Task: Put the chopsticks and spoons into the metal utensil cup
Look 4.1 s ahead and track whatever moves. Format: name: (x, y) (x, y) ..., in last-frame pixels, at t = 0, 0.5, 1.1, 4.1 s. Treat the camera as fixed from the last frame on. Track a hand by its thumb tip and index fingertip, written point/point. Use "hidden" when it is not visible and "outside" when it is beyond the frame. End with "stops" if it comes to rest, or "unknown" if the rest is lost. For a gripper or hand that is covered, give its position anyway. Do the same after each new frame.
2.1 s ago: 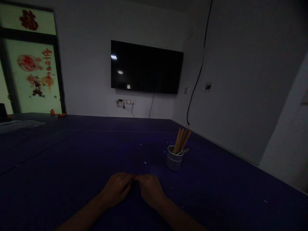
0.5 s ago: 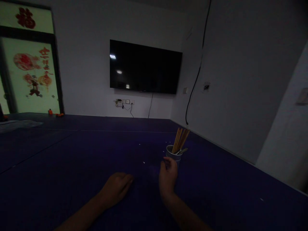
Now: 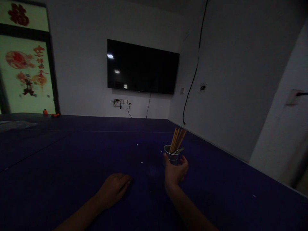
metal utensil cup: (171, 157) (155, 164) (130, 175) (97, 156)
bundle of wooden chopsticks: (177, 142) (158, 146) (129, 153) (92, 138)
white soup spoon: (176, 152) (159, 158) (134, 168) (101, 145)
long metal spoon: hidden hidden (144, 163) (105, 140)
round metal spoon: hidden hidden (144, 169) (106, 141)
left hand: (129, 183)/(133, 181) (129, 181)/(132, 181) (135, 184)/(131, 161) (98, 138)/(97, 141)

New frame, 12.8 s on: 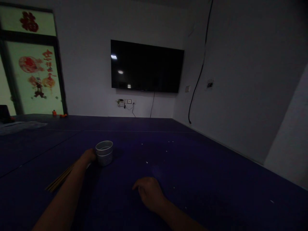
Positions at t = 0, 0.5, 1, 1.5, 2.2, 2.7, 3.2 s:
right hand: (141, 189)/(131, 190) (140, 189)/(130, 191) (141, 188)/(130, 190) (140, 188)/(137, 191) stops

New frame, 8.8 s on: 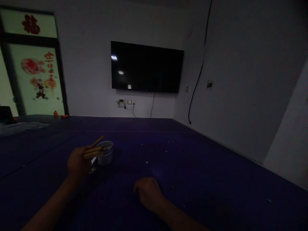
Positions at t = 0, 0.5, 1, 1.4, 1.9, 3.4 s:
bundle of wooden chopsticks: (93, 151) (123, 179) (129, 181) (129, 181) (131, 182) (128, 182)
left hand: (88, 155)/(91, 150) (131, 169)/(129, 173) (134, 175)/(135, 171) (135, 175)/(134, 167) (132, 177)/(131, 165) (128, 181)/(135, 171)
right hand: (141, 190)/(132, 193) (138, 184)/(128, 178) (129, 188)/(125, 176) (131, 187)/(125, 179) (131, 188)/(124, 183) (131, 192)/(125, 178)

